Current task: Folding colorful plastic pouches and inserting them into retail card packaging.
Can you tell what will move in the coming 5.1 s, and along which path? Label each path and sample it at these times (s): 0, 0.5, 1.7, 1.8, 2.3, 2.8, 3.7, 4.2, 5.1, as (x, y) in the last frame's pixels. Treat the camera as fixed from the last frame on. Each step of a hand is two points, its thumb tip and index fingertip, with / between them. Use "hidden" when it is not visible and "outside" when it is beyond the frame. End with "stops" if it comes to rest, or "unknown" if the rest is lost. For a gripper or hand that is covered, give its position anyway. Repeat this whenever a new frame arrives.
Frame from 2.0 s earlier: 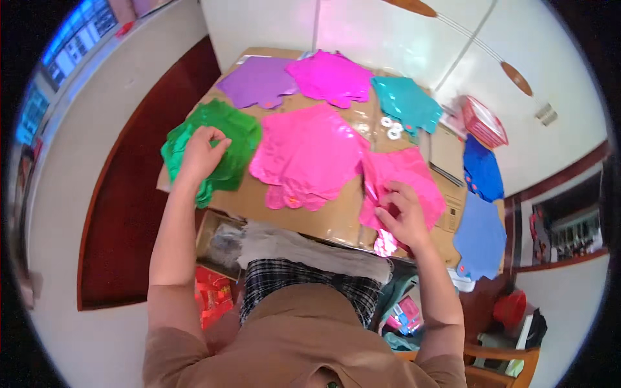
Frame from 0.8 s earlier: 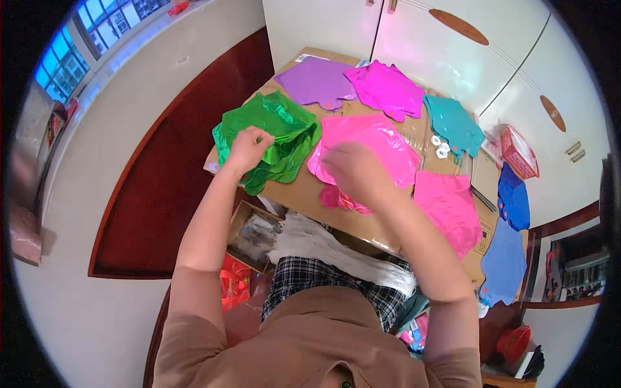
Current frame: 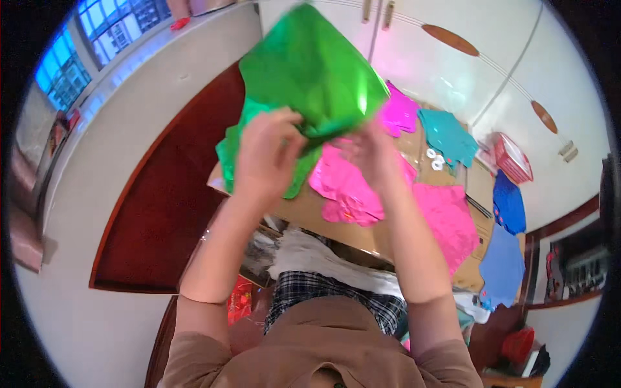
green foil balloon: (310, 78) (461, 214) (438, 227) (440, 230) (455, 214) (455, 214) (455, 214) hidden hidden
light purple foil balloon: (314, 99) (314, 99) (314, 99) (314, 99) (314, 99) (306, 94) (442, 141) (453, 234) (438, 226)
left hand: (303, 139)/(294, 136) (423, 204)/(417, 193) (417, 231)/(413, 211) (419, 216)/(413, 198) (292, 124)/(287, 124) (295, 123)/(289, 120) (408, 150)/(417, 139) (438, 232)/(439, 215) (417, 231)/(410, 218)
right hand: (367, 118)/(344, 120) (493, 221)/(489, 211) (463, 223)/(471, 217) (469, 222)/(478, 214) (336, 112)/(342, 113) (305, 115)/(313, 115) (452, 153)/(456, 154) (490, 234)/(483, 231) (465, 229)/(470, 230)

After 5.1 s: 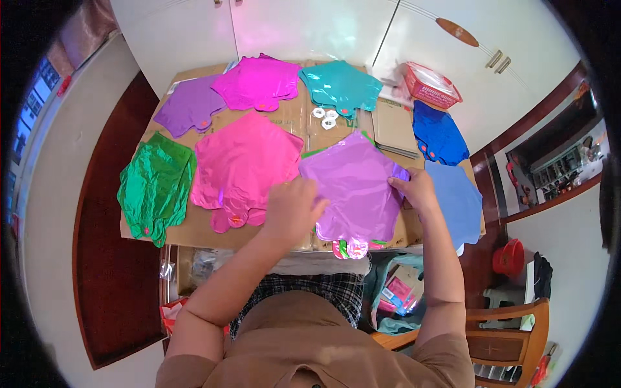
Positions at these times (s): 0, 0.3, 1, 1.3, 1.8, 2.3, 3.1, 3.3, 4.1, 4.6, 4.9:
light purple foil balloon: (353, 189) (356, 188) (370, 164) (370, 164) (370, 164) hidden hidden hidden hidden hidden hidden
magenta foil balloon: (256, 82) (256, 82) (257, 80) (255, 85) (373, 63) (356, 182) (355, 186) stops
teal foil balloon: (341, 86) (341, 86) (341, 86) (341, 86) (341, 86) (341, 86) (341, 86) (341, 86) (340, 81) (464, 77) (415, 86)
left hand: (325, 205)/(313, 194) (331, 213)/(328, 196) (225, 115)/(224, 111) (239, 104)/(237, 96) (239, 107)/(236, 103) (312, 211)/(315, 196) (330, 208)/(333, 192) (334, 209)/(337, 191) (321, 99)/(318, 96) (317, 100)/(311, 94) (366, 86)/(372, 93)
right hand: (391, 180)/(399, 178) (400, 176)/(412, 176) (248, 103)/(257, 99) (249, 92)/(255, 93) (392, 106)/(395, 107) (339, 208)/(345, 207) (359, 123)/(366, 126) (333, 91)/(344, 91) (339, 86)/(341, 88) (479, 76)/(469, 66) (415, 109)/(419, 106)

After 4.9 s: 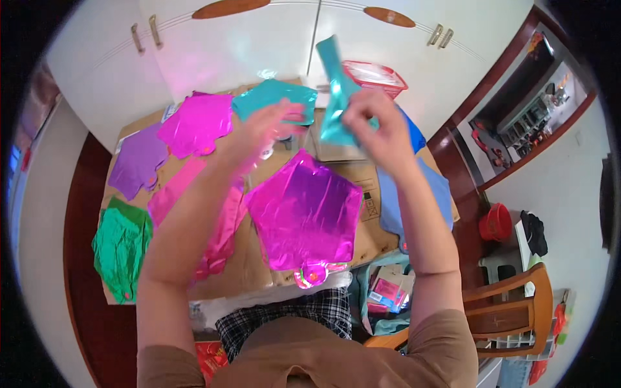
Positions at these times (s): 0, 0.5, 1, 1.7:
teal foil balloon: (340, 95) (325, 203) (312, 211) (311, 210)
left hand: (290, 108)/(301, 111) (287, 206)/(297, 202) (279, 220)/(260, 225) (304, 238)/(305, 221)
right hand: (347, 120)/(351, 116) (384, 190)/(370, 177) (355, 196)/(359, 195) (386, 143)/(395, 144)

